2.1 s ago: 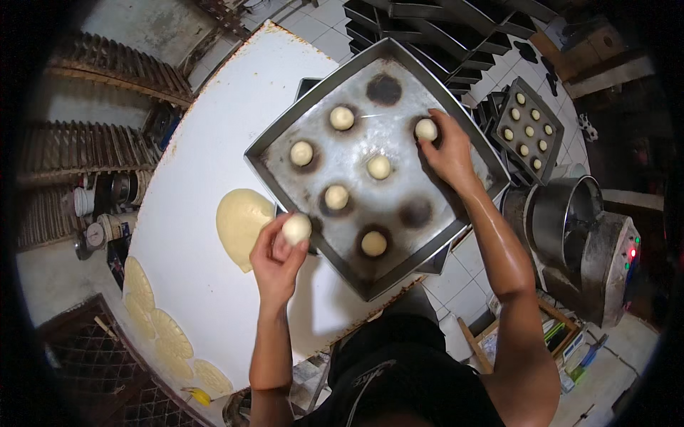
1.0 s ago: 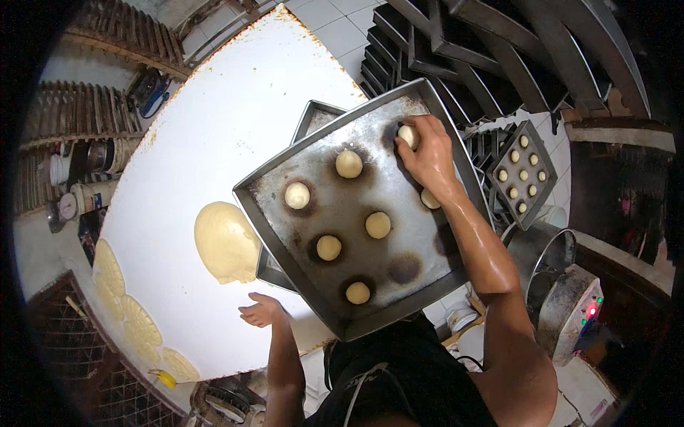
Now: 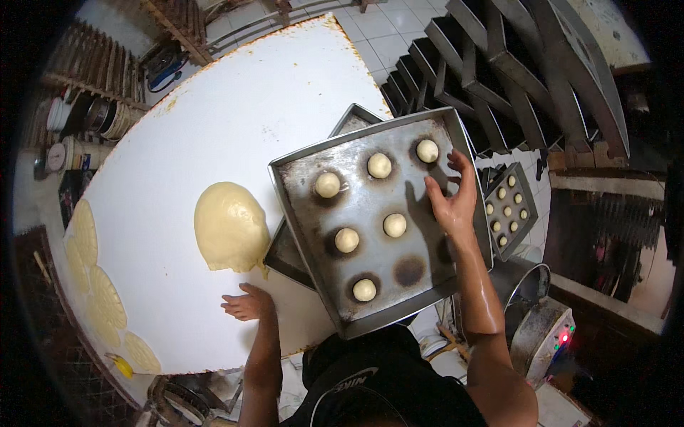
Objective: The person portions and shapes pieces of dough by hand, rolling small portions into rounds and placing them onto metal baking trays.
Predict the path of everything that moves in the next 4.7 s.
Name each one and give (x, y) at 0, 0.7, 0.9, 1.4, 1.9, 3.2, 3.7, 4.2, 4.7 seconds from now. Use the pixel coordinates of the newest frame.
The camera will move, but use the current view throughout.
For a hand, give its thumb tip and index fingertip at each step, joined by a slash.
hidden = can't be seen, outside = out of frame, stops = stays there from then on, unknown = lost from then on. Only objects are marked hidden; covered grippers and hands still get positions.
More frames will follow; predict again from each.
small dough ball: hidden hidden hidden hidden hidden (226, 351) (258, 306) (275, 333) (257, 331)
small dough ball: hidden hidden hidden hidden hidden (166, 336) (210, 319) (197, 330) (208, 336)
left hand: (239, 283)/(222, 296) (272, 305)/(252, 289) (217, 340)/(208, 333) (159, 352)/(156, 352) (145, 349)/(141, 358) (159, 342)/(159, 332) (216, 317)/(207, 312) (201, 326)/(196, 324) (212, 329)/(207, 328)
right hand: (429, 180)/(455, 152) (250, 310)/(247, 294) (244, 319)/(244, 309) (145, 341)/(139, 335) (141, 353)/(133, 345) (224, 359)/(218, 332) (253, 303)/(256, 298) (268, 327)/(268, 326) (251, 322)/(252, 324)

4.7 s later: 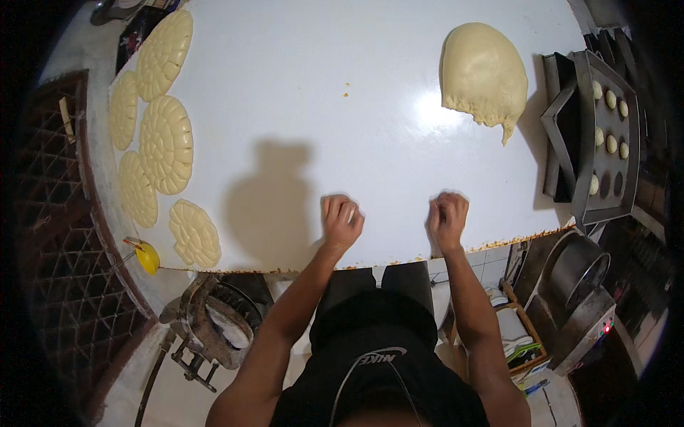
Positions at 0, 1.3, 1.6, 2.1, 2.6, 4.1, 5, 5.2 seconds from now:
small dough ball: (442, 213) (468, 212) (468, 213) (436, 225) (455, 195) (601, 179) stops
small dough ball: (345, 215) (329, 222) (327, 220) (352, 221) (336, 196) (590, 189) (617, 186) (617, 184)
left hand: (354, 205)/(352, 201) (332, 214)/(328, 210) (332, 210)/(327, 207) (357, 217)/(355, 210) (345, 189)/(340, 182) (583, 200)/(586, 172) (530, 129)/(520, 112) (451, 144)/(425, 135)
right hand: (434, 201)/(439, 202) (460, 218)/(459, 215) (459, 209)/(462, 209) (427, 218)/(430, 219) (449, 185)/(454, 189) (608, 195)/(628, 181) (611, 189)/(618, 178) (611, 187)/(617, 176)

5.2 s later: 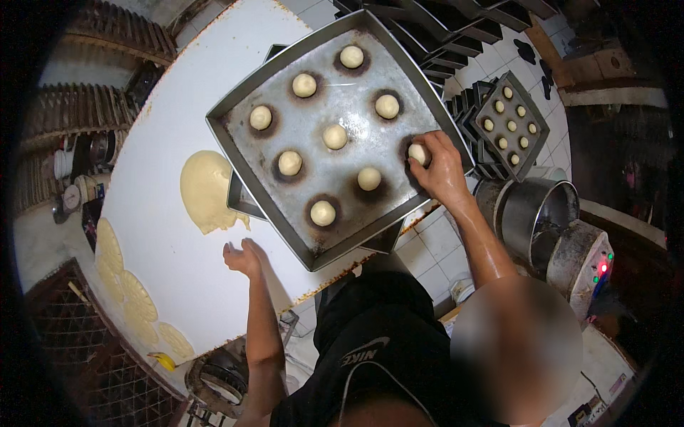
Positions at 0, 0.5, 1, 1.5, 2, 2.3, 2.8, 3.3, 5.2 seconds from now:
square metal baking tray: (336, 137) (336, 137) (336, 137) (336, 137) (336, 137) (336, 137) (336, 137) (336, 137) (536, 113)
small dough ball: (387, 106) (387, 106) (387, 106) (387, 106) (387, 106) (387, 106) (387, 106) hidden (562, 123)
small dough ball: (352, 57) (352, 57) (352, 57) (352, 57) (352, 57) (352, 57) (352, 57) (352, 57) (559, 100)
small dough ball: (369, 178) (371, 179) (368, 187) (368, 187) (368, 187) (368, 187) (368, 187) (368, 187) (547, 142)
small dough ball: (418, 154) (418, 155) (418, 155) (418, 155) (418, 155) (418, 155) (418, 155) hidden (564, 146)
left hand: (242, 239)/(226, 243) (248, 236)/(230, 243) (249, 235)/(231, 241) (252, 233)/(233, 238) (248, 237)/(230, 243) (249, 237)/(231, 243) (252, 240)/(232, 245) (256, 237)/(236, 242) (335, 307)/(308, 315)
right hand: (412, 165)/(416, 142) (377, 191)/(368, 171) (367, 188)/(372, 193) (311, 217)/(325, 223) (396, 86)/(396, 114) (329, 97)/(335, 125) (253, 149)/(273, 169) (303, 53)/(308, 79) (504, 155)/(500, 157)

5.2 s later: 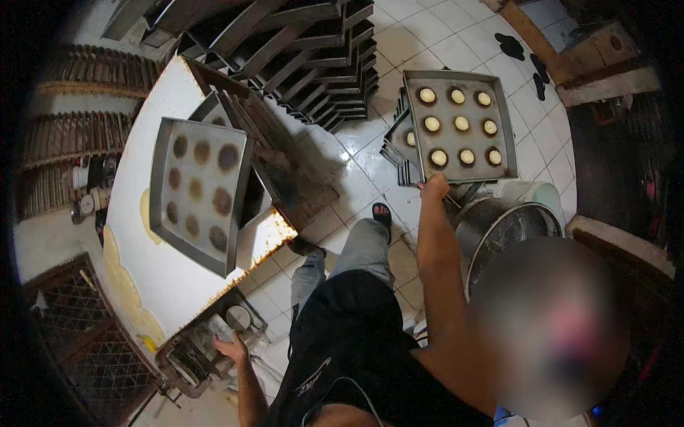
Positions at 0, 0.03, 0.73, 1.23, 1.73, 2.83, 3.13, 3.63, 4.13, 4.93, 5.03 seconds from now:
square metal baking tray: (461, 124) (463, 121) (436, 139) (394, 171) stops
small dough ball: (489, 127) (493, 124) (459, 140) (384, 140) hidden hidden hidden hidden hidden hidden hidden
small dough ball: (483, 98) (488, 95) (455, 113) (356, 137) hidden hidden hidden hidden hidden hidden hidden
small dough ball: (467, 157) (469, 154) (436, 169) (413, 170) hidden hidden hidden hidden hidden hidden hidden
small dough ball: (494, 157) (497, 154) (463, 169) (410, 145) hidden hidden hidden hidden hidden hidden hidden
small dough ball: hidden hidden hidden hidden hidden hidden (150, 359) (123, 322) (183, 288) (190, 304) (182, 281)
small dough ball: hidden hidden hidden hidden hidden hidden hidden (129, 343) (165, 304) (169, 320) (162, 306)
left hand: (231, 337)/(210, 340) (229, 347)/(209, 350) (255, 349)/(232, 345) (288, 365)/(286, 364) (245, 357)/(246, 355) (197, 376)/(200, 374) (152, 374)/(152, 376) (125, 355)/(123, 350) (171, 330)/(169, 332) (164, 315)/(160, 313) (160, 307)/(156, 306)
right hand: (432, 181)/(431, 185) (424, 185)/(423, 188) (421, 194)/(419, 201) (295, 274)/(303, 272) (220, 307)/(208, 295) (150, 355)/(144, 351) (147, 370)/(140, 367) (112, 339)/(105, 330) (198, 302)/(199, 294) (182, 298)/(180, 296) (178, 286)/(176, 284)

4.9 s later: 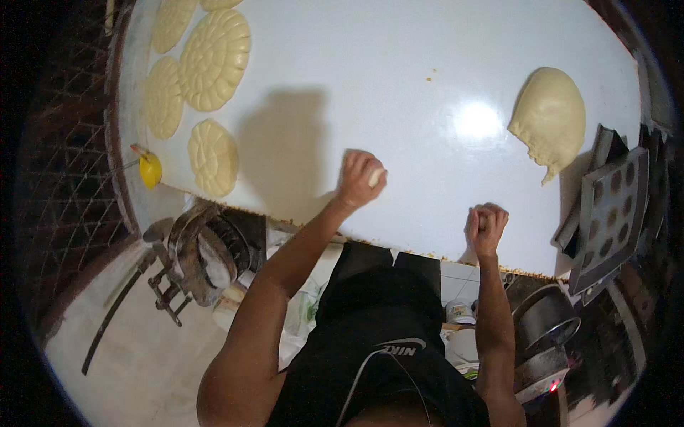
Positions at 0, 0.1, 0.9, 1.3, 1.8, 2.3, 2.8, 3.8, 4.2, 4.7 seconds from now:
small dough ball: (483, 221) (496, 184) (483, 229) (497, 192) (480, 231) (470, 211) (496, 201) (472, 209) (464, 234) (453, 216)
small dough ball: (374, 176) (382, 146) (371, 193) (368, 157) (368, 187) (389, 174) (372, 148) (384, 165) (365, 184) (384, 171)
left hand: (387, 169)/(384, 162) (394, 154)/(391, 147) (381, 180)/(379, 175) (381, 158)/(377, 152) (379, 176)/(377, 168) (393, 174)/(395, 167) (384, 156)/(385, 147) (387, 164)/(388, 155) (376, 174)/(378, 166) (390, 170)/(388, 152)
right hand: (476, 202)/(482, 200) (482, 181)/(488, 180) (479, 212)/(482, 212) (485, 193)/(490, 193) (478, 213)/(483, 213) (470, 203)/(474, 205) (487, 194)/(491, 197) (472, 203)/(476, 206) (468, 217)/(473, 218) (455, 212)/(460, 212)

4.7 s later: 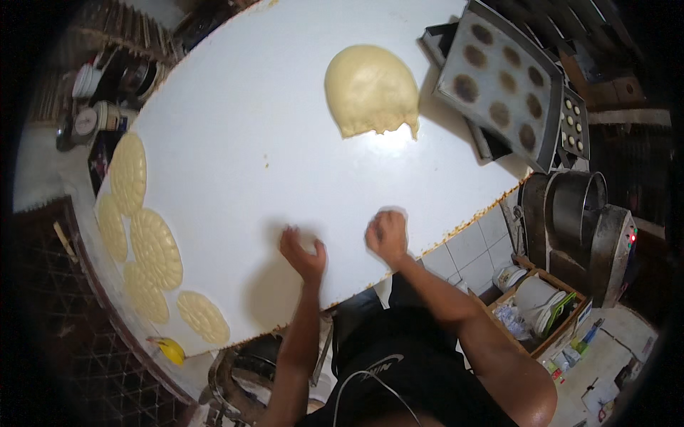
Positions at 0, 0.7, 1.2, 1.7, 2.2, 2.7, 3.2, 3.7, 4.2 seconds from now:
small dough ball: (383, 231) (491, 116) (495, 114) stops
small dough ball: (303, 247) (441, 132) (472, 83) (464, 89) (478, 77) (520, 116) (433, 224) (426, 195) (439, 184)
left hand: (309, 242)/(295, 233) (442, 145)/(429, 123) (450, 104)/(439, 76) (317, 198)/(296, 202) (317, 197)/(294, 201) (318, 188)/(293, 188) (323, 181)/(294, 179) (324, 177)/(298, 173) (326, 177)/(300, 171)
right hand: (378, 227)/(380, 224) (497, 126)/(501, 97) (499, 114)/(503, 95) (462, 99)/(459, 81) (484, 82)/(474, 70) (517, 135)/(507, 102) (421, 217)/(427, 213) (416, 194)/(422, 193) (422, 185)/(427, 184)

